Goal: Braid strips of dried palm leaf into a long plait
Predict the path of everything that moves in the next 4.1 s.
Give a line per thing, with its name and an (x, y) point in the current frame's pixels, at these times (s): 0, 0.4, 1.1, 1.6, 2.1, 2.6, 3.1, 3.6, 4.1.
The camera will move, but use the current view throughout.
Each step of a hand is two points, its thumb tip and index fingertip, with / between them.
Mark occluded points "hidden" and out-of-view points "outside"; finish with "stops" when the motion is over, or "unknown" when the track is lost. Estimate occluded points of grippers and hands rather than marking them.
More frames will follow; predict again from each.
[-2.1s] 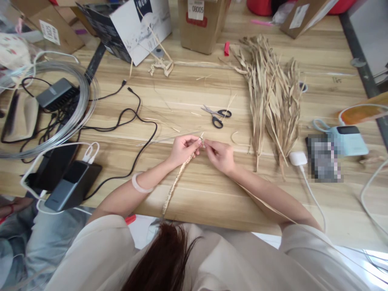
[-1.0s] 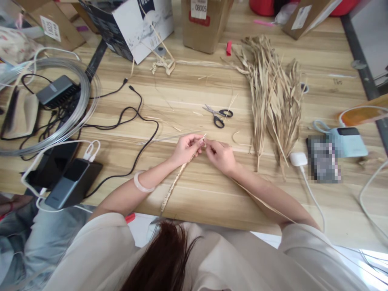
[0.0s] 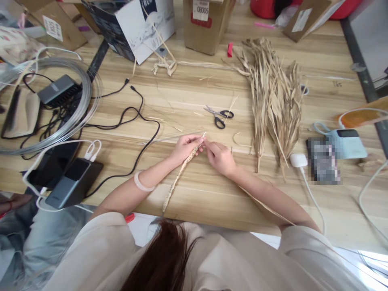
long dried palm leaf strip: (255, 198) (254, 193) (250, 188) (250, 188) (254, 198) (253, 198) (254, 197) (252, 187) (252, 185)
left hand: (208, 138)/(207, 141) (208, 136)/(202, 142) (201, 131)/(201, 141) (204, 134)/(199, 144) (205, 135)/(200, 145) (206, 137)/(200, 146) (206, 138)/(200, 147) (207, 139)/(200, 147) (211, 142)/(203, 147)
right hand: (208, 148)/(200, 143) (206, 147)/(204, 148) (204, 146)/(204, 150) (204, 146)/(204, 148) (206, 148)/(201, 145) (207, 148)/(200, 146) (206, 146)/(203, 148) (204, 143)/(207, 146) (207, 139)/(209, 143)

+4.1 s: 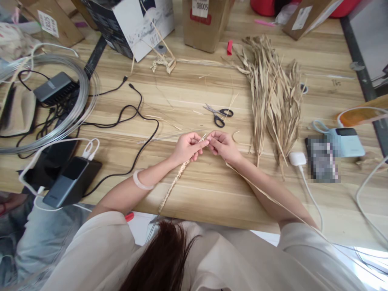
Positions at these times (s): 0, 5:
braided palm leaf plait: (179, 175) (192, 164)
right hand: (207, 137)/(209, 142) (210, 145)/(212, 145)

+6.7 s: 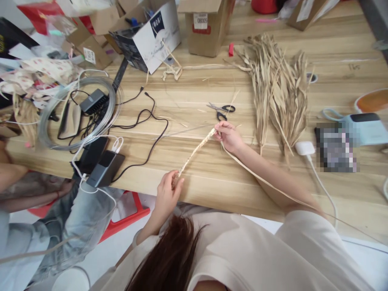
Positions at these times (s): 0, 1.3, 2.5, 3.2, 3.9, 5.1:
left hand: (179, 179)/(178, 174) (194, 156)/(188, 151) (207, 137)/(206, 144) (201, 148)/(197, 150) (190, 163)/(188, 163) (173, 176)/(169, 172)
right hand: (215, 128)/(221, 130) (211, 130)/(218, 134) (209, 133)/(213, 136) (212, 131)/(217, 134) (214, 129)/(218, 132) (218, 123)/(225, 127)

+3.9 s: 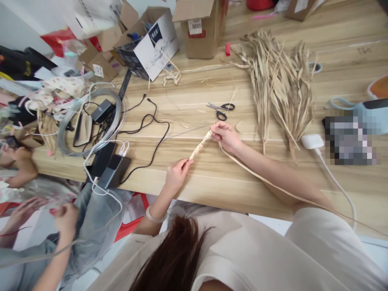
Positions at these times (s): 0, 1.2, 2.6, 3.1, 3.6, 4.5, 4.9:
braided palm leaf plait: (193, 155) (189, 152) (197, 145) (193, 155) (189, 163) (183, 159) (180, 168)
long dried palm leaf strip: (253, 173) (254, 171) (255, 175) (254, 175) (250, 171) (238, 161) (242, 183)
left hand: (192, 163)/(190, 163) (176, 176)/(172, 172) (183, 163)/(185, 165) (202, 146)/(201, 150) (204, 141)/(205, 147) (201, 134)/(200, 140) (201, 136)/(203, 137)
right hand: (212, 128)/(217, 131) (216, 122)/(224, 125) (215, 123)/(221, 125) (213, 125)/(220, 128) (209, 126)/(215, 131) (203, 129)/(205, 133) (201, 139)/(203, 139)

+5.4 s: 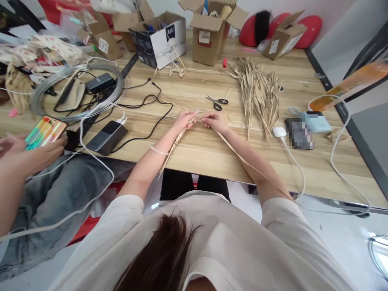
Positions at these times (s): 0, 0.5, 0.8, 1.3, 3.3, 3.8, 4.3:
braided palm leaf plait: (176, 143) (177, 136) (179, 134) (181, 130) (178, 139) (175, 136) (178, 134)
long dried palm leaf strip: (239, 157) (238, 141) (237, 134) (239, 126) (227, 125) stops
left hand: (198, 113)/(195, 118) (198, 111)/(193, 117) (198, 105)/(195, 112) (201, 106)/(196, 113) (200, 112)/(198, 115) (199, 111)/(197, 114) (199, 106)/(197, 111)
right hand: (201, 120)/(202, 121) (202, 117)/(203, 122) (207, 112)/(207, 118) (210, 109)/(213, 113) unknown

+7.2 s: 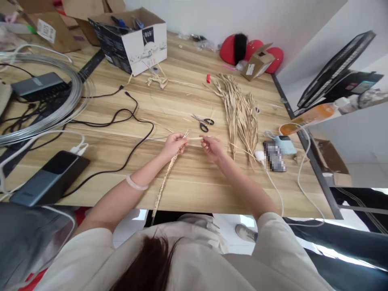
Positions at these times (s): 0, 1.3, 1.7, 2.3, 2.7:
braided palm leaf plait: (167, 174) (178, 162) stops
long dried palm leaf strip: (229, 145) (221, 168) (211, 168) (233, 162) (232, 162)
left hand: (191, 139)/(187, 142) (197, 133)/(190, 137) stops
right hand: (202, 135)/(201, 136) (207, 139)/(208, 140) (208, 136)/(207, 136) (208, 133)/(205, 134) (210, 132)/(209, 135)

